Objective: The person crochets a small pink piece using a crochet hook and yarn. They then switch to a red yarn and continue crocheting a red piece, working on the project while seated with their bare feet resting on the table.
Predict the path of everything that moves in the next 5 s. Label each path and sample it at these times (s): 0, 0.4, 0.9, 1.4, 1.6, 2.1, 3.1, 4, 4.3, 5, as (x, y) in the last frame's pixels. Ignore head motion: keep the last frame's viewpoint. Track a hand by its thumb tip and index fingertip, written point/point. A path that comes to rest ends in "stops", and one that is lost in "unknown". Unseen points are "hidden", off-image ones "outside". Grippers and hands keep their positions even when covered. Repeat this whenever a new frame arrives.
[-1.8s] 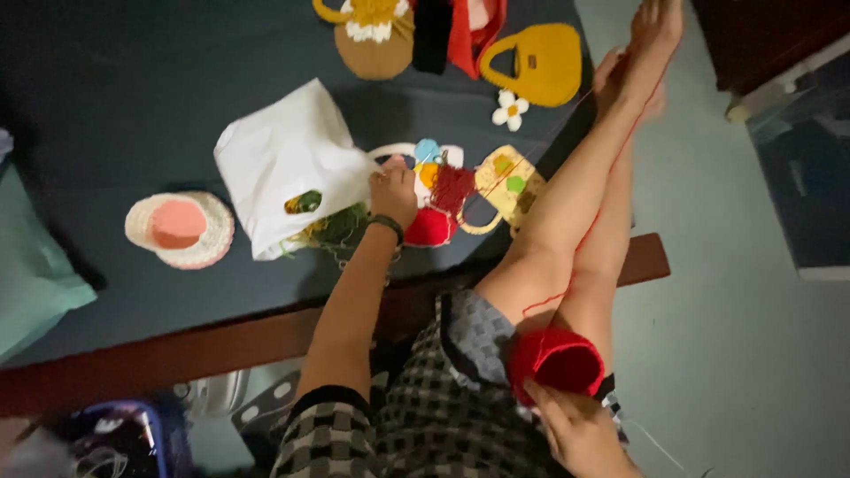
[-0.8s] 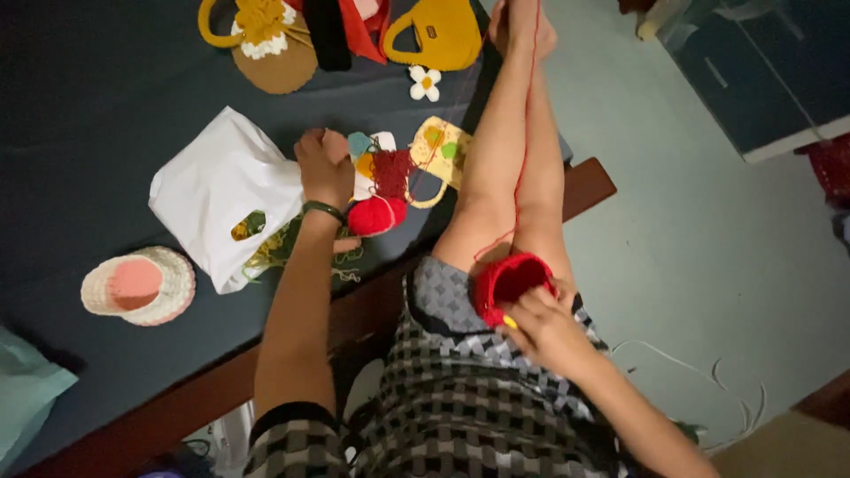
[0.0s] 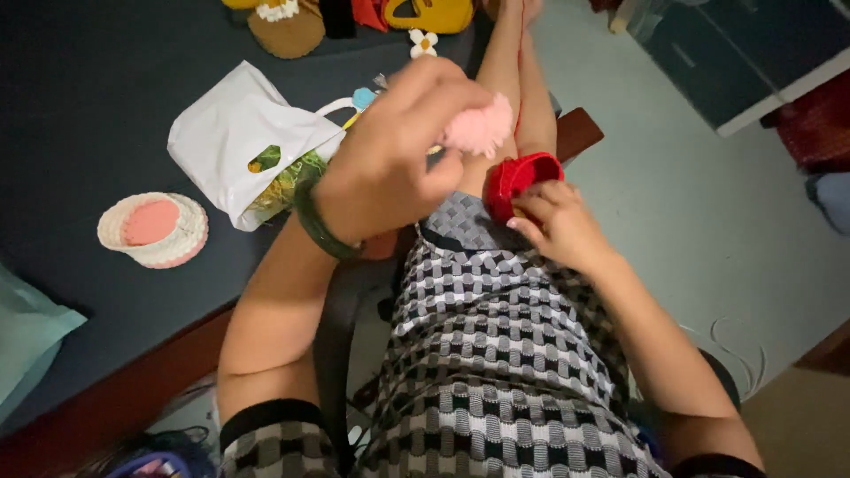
small pink yarn ball: (478, 126) (491, 209) (474, 242) (450, 197) (456, 251) (443, 187) (450, 210) (470, 254) (454, 241) (458, 262)
red crocheted pouch: (523, 183) (545, 195) stops
left hand: (457, 145)/(485, 103) (475, 230)/(483, 202) (454, 249)/(451, 229) (433, 211)/(429, 192) (441, 251)/(445, 230) (425, 203)/(423, 182) (430, 220)/(432, 202) (449, 252)/(455, 244) (445, 241)/(444, 226) (436, 256)/(441, 246)
right hand: (511, 223)/(513, 202) (451, 284)/(447, 260) (465, 234)/(468, 245) (449, 245)/(456, 253) (455, 226)/(464, 234) (450, 241)/(456, 247) (455, 240)/(457, 250) (472, 209)/(469, 213) (466, 208)/(470, 218) (466, 212)/(478, 225)

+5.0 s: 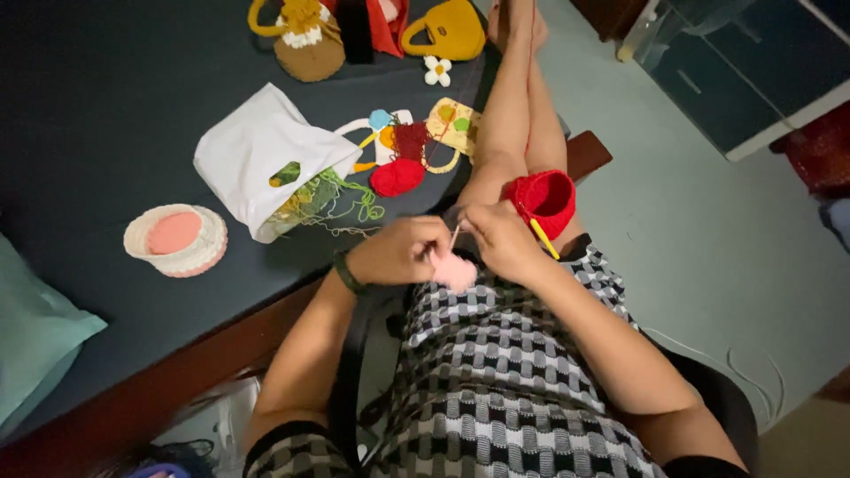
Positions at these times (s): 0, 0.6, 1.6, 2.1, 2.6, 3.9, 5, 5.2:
small pink yarn ball: (453, 271) (429, 227) (419, 190) (465, 295) (453, 235) (472, 317) (480, 302) (483, 296)
left hand: (431, 266)/(436, 255) (434, 228)/(436, 219) (413, 209)/(408, 193) (449, 290)/(445, 279) (432, 242)/(430, 235) (450, 308)/(447, 305) (448, 294)/(446, 288) (466, 286)/(460, 287)
right hand: (460, 223)/(472, 235) (455, 242)/(452, 249) (477, 245)/(465, 255) (484, 225)/(479, 230) (489, 298)/(465, 306) (507, 263)/(484, 257) (502, 273)/(497, 277) (540, 260)/(516, 269)

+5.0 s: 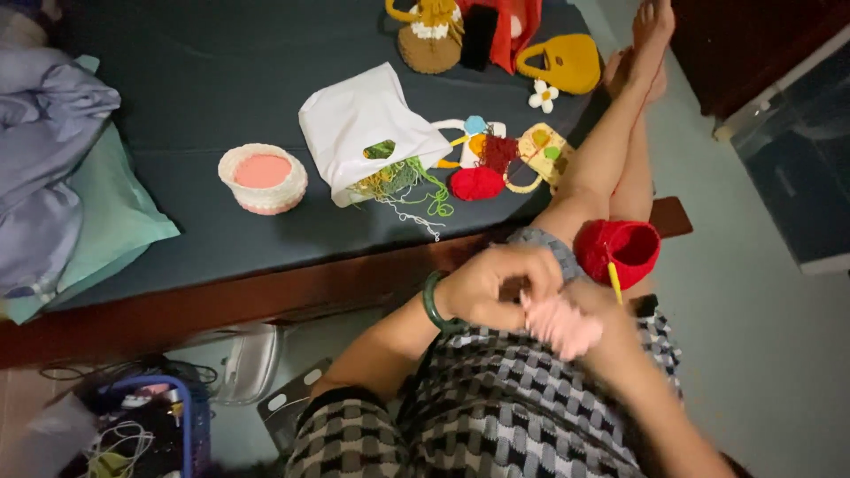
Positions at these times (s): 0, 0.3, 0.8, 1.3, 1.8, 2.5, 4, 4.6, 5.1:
small pink yarn ball: (563, 325) (560, 322) (575, 333) (551, 292) (545, 352) (533, 351) (537, 358) (536, 277) (543, 365)
left hand: (530, 307)/(533, 301) (544, 306)/(539, 306) (548, 318)/(550, 312) (530, 296)/(536, 296) (522, 328)/(527, 330) (500, 333)/(514, 331) (516, 331)/(526, 339) (509, 294)/(516, 286) (521, 335)/(530, 334)
right hand: (564, 307)/(558, 309) (615, 307)/(588, 307) (568, 318)/(554, 329) (570, 345)/(543, 346) (560, 316)/(549, 321) (533, 341)/(524, 355) (562, 346)/(547, 344) (553, 365)/(542, 374) (556, 307)/(548, 310)

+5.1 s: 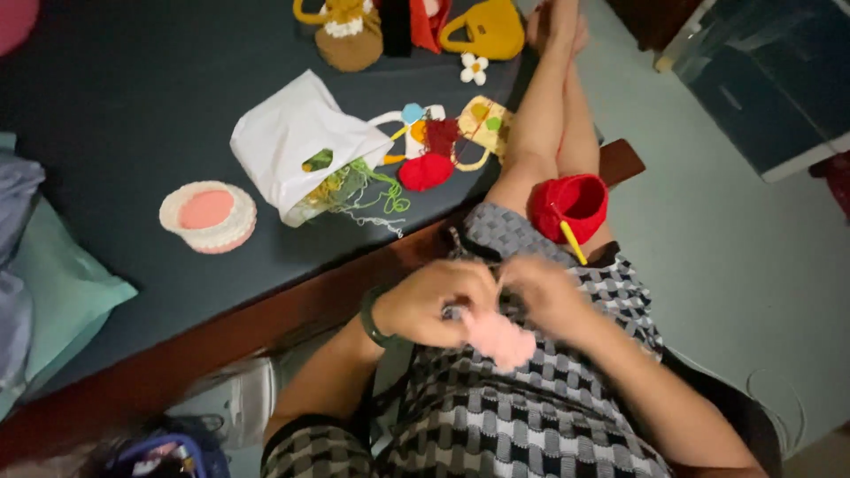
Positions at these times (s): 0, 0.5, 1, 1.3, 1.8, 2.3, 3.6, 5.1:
small pink yarn ball: (499, 339) (467, 258) (490, 351) (502, 361) (480, 270) (491, 343) (493, 310) (486, 340)
left hand: (474, 315)/(480, 312) (446, 277)/(450, 268) (461, 317)/(458, 319) (475, 334)/(480, 333) (447, 280)/(456, 276) (467, 323)/(473, 322) (468, 310)/(471, 311) (460, 326)/(454, 327)
right hand: (508, 279)/(502, 283) (488, 326)/(471, 332) (520, 305)/(499, 315) (541, 278)/(524, 288) (496, 340)/(489, 347) (538, 299)/(523, 303) (545, 327)/(521, 338) (501, 306)/(488, 312)

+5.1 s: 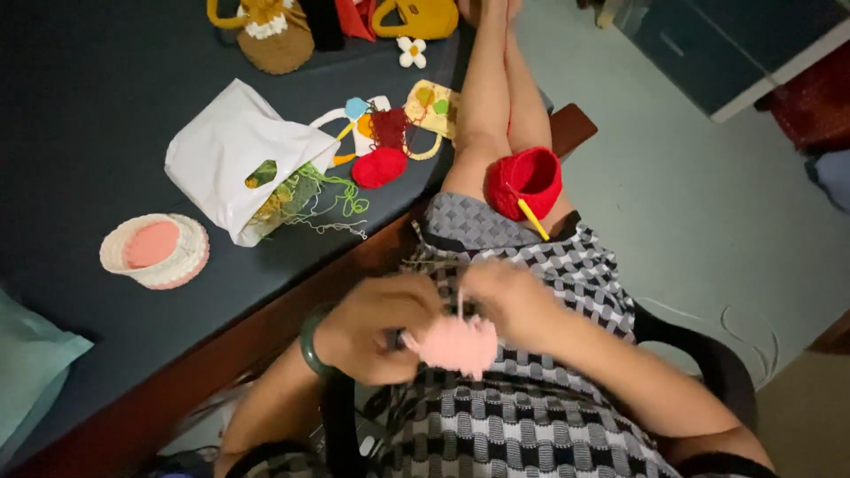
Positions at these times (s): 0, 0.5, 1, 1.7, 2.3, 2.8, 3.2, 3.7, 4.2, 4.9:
small pink yarn ball: (456, 345) (444, 266) (477, 354) (465, 370) (471, 349) (457, 344) (467, 278) (488, 331) (483, 291) (489, 298)
left hand: (428, 335)/(421, 338) (425, 298)/(421, 310) (438, 342)/(439, 342) (430, 357)/(432, 357) (442, 346)/(451, 343) (418, 352)/(418, 345) (436, 305)/(435, 303) (470, 316)/(453, 321) (452, 302)/(454, 298) (458, 300)/(455, 294)
right hand: (473, 298)/(462, 306) (478, 331)/(470, 356) (497, 288)/(484, 300) (491, 303)/(478, 315) (499, 335)/(494, 345) (505, 332)/(488, 343) (510, 356)/(500, 371) (531, 287)/(513, 306) (513, 333)/(498, 326) (494, 318)/(491, 323)

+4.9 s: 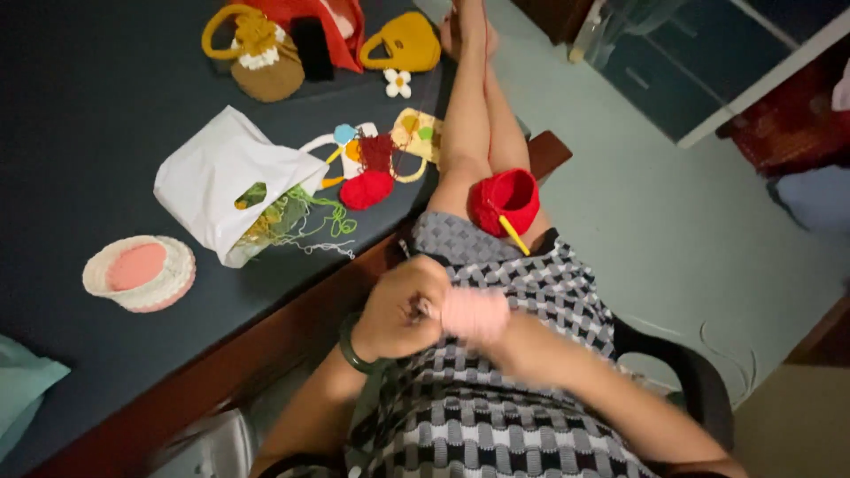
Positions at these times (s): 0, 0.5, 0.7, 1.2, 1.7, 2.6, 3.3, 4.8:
small pink yarn ball: (473, 315) (495, 308) (489, 264) (495, 339) (459, 256) (481, 307) (446, 269) (466, 301)
left hand: (444, 317)/(441, 311) (472, 292)/(474, 289) (465, 273)/(468, 274) (461, 317)/(466, 313) (442, 278)/(441, 277) (452, 306)/(456, 305) (418, 278)/(409, 271) (444, 304)/(445, 301)
right hand: (479, 336)/(475, 341) (503, 293)/(492, 295) (504, 318)/(484, 322) (509, 298)/(497, 302) (503, 327)/(487, 341) (490, 315)/(488, 319) (490, 330)/(472, 339) (509, 322)/(492, 337)

